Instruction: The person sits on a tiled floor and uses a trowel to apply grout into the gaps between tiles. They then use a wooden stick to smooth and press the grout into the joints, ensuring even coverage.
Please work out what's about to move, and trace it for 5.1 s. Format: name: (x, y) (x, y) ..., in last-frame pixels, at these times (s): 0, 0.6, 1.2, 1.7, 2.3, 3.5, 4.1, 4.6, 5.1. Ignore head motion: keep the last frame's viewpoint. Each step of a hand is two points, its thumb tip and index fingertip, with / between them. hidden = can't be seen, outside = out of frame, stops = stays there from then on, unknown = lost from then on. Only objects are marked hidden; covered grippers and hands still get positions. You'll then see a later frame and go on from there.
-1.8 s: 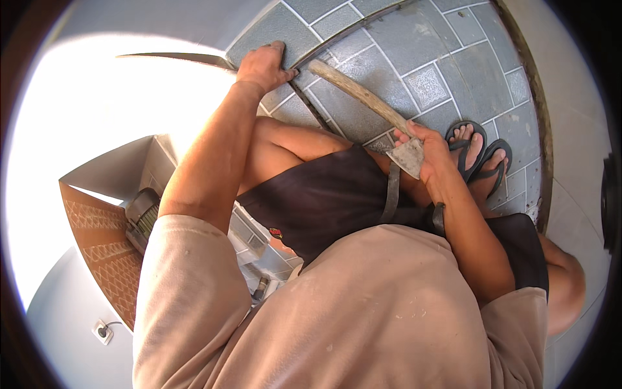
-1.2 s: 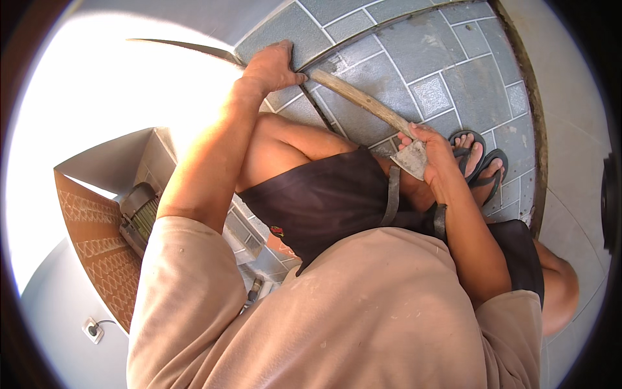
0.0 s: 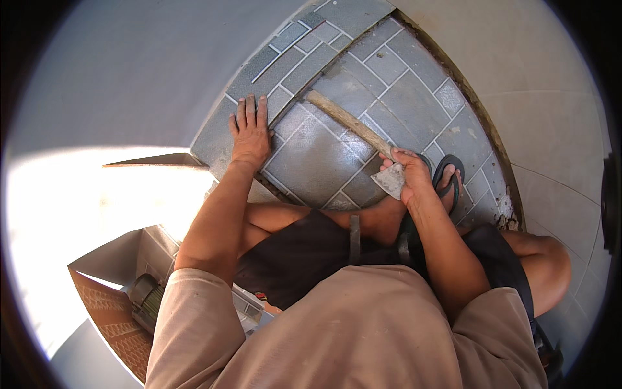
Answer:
hatchet with wooden handle: (358, 129) (355, 134) (429, 93) (429, 81) stops
left hand: (270, 130)/(262, 97) (266, 129)/(260, 97) (271, 134)/(259, 101) (205, 209)/(195, 202) (203, 214)/(206, 216) (202, 210)/(204, 210) stops
right hand: (392, 150)/(393, 149) (386, 152)/(387, 153) (444, 119)/(442, 117) (440, 107)/(443, 107) (437, 105)/(440, 101) (322, 85)/(320, 72) (301, 109)/(299, 92) (292, 124)/(288, 104) (276, 135)/(279, 127)

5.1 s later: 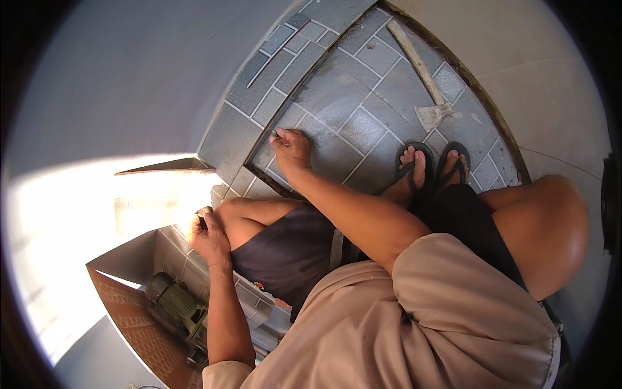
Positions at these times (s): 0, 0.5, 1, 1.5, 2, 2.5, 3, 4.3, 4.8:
left hand: (207, 207)/(211, 211) (206, 209)/(210, 213) (205, 207)/(209, 212) (203, 209)/(206, 214) (205, 204)/(206, 208) (207, 208)/(207, 210) (207, 206)/(208, 211) (329, 58)/(331, 52) (327, 54)/(329, 51)
right hand: (278, 133)/(282, 125) (342, 47)/(338, 41) (348, 62)/(345, 61) (325, 60)/(325, 54) (326, 56)/(330, 58) (350, 59)/(348, 57) (379, 55)/(378, 43) (366, 58)/(362, 49) (366, 59)/(362, 49)

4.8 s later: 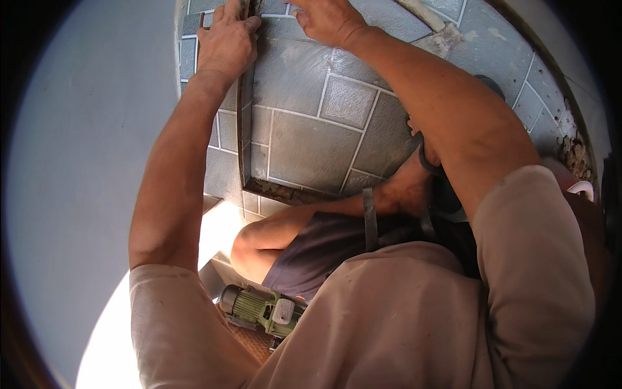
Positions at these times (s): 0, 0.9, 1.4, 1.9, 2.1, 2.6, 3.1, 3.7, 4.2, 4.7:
pointed trowel with wooden handle: hidden hidden hidden (372, 324) (372, 324) (362, 333) (359, 338) (353, 323) (317, 337) (238, 346)
left hand: (252, 34)/(253, 29) (199, 209)/(197, 213) (278, 293)/(285, 298) (333, 330)/(335, 332) (377, 337)/(369, 332) (366, 336)/(361, 336) (360, 342)/(356, 344) (369, 332)/(372, 321) (371, 330)/(375, 320) (343, 347)/(347, 342)
right hand: (302, 11)/(291, 2) (317, 12)/(299, 9) (295, 5)/outside (206, 122)/(210, 112) (221, 146)/(223, 136) (278, 306)/(280, 299) (349, 335)/(359, 329) (335, 316)/(336, 324) (316, 342)/(315, 335) (243, 367)/(247, 343)

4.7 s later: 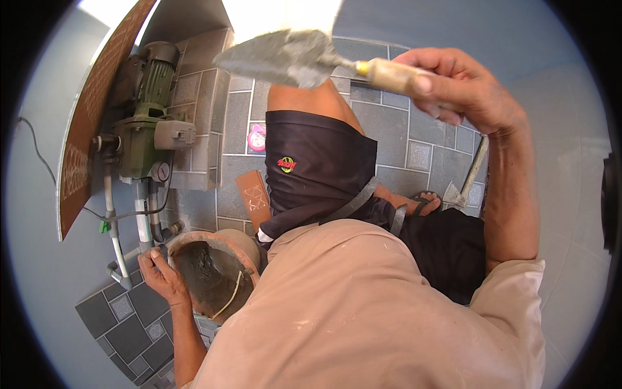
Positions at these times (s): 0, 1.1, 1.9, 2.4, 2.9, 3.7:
pointed trowel with wooden handle: (332, 61) (392, 126) (389, 129) (397, 122) (402, 114) (395, 124)
left hand: (155, 252)/(161, 253) (393, 131)/(387, 137) (367, 106)/(367, 102) (353, 85)/(357, 89) stops
right hand: (407, 86)/(388, 92) (397, 135)/(392, 144) (389, 136)/(386, 143) (398, 127)/(396, 132) (407, 115)/(403, 124) (396, 130)/(396, 134)

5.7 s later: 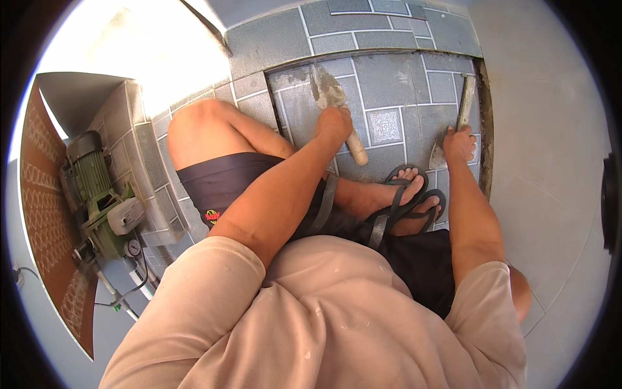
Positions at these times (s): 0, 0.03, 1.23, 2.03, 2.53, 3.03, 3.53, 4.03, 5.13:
hatchet with wooden handle: (464, 116) (464, 115) (305, 70) (304, 71) (319, 66) (339, 60) (329, 54) (319, 60) (300, 58)
left hand: (343, 110)/(336, 117) (345, 110)/(338, 119) (346, 111)/(348, 121) (346, 111)/(349, 121) (346, 112)/(350, 123) (346, 110)/(351, 122) (345, 109)/(348, 120) (343, 105)/(344, 115) (341, 106)/(342, 116)
right hand: (449, 126)/(465, 127) (451, 129)/(467, 129) (353, 85)/(349, 72) (353, 92)/(354, 84) (371, 89)/(375, 83) (391, 79)/(395, 72) (385, 82)/(389, 74) (376, 82)/(380, 77) (362, 81)/(371, 75)

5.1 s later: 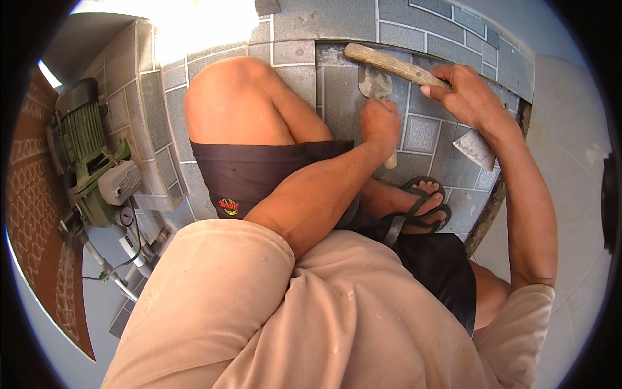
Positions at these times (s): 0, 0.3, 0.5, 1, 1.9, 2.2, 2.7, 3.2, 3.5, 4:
hatchet with wooden handle: (420, 77) (416, 93) (409, 83) (405, 80) (443, 93) (450, 82) (442, 85) (431, 94) (427, 77) (418, 75)
right hand: (427, 93)/(435, 87) (425, 97)/(432, 93) (422, 96)/(428, 91) (413, 84)/(421, 82) (450, 97)/(458, 90) (457, 100)/(464, 91) (450, 103)/(456, 99) (441, 105)/(447, 102) (438, 92)/(445, 89) (425, 92)/(433, 88)

